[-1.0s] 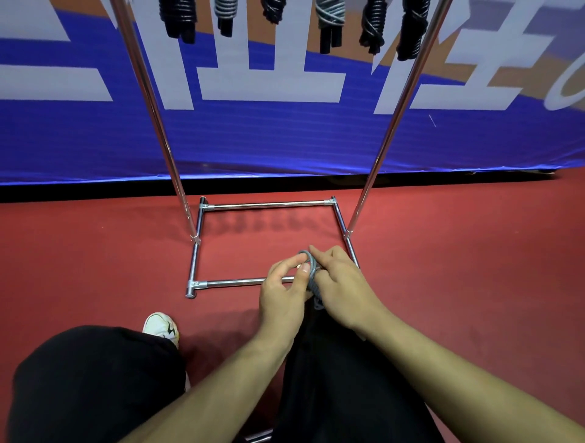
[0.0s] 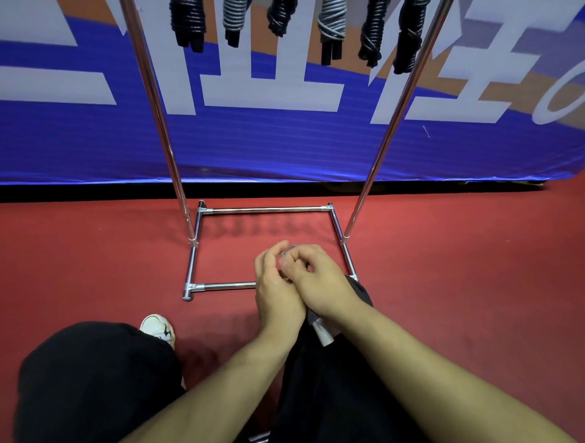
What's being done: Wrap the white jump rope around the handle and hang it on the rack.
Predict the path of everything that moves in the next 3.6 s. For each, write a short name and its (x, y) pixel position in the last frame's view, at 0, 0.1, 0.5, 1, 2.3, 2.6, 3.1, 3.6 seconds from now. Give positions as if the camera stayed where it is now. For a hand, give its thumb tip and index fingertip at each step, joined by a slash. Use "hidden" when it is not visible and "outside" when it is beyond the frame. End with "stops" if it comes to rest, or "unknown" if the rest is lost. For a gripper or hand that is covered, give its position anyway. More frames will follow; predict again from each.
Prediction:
gray jump rope with white handles: (309, 306) (308, 308) (292, 294) (284, 232) (295, 235) (321, 190) (341, 87) outside
left hand: (298, 262)/(290, 245) (293, 260)/(294, 247) (300, 250)/(313, 238) (249, 159)/(273, 160) (341, 151)/(348, 153) (373, 109)/(369, 113) outside outside
right hand: (281, 264)/(281, 274) (280, 258)/(278, 264) (304, 204)/(301, 213) (332, 196)/(307, 199) (337, 4)/(314, 61) outside outside outside

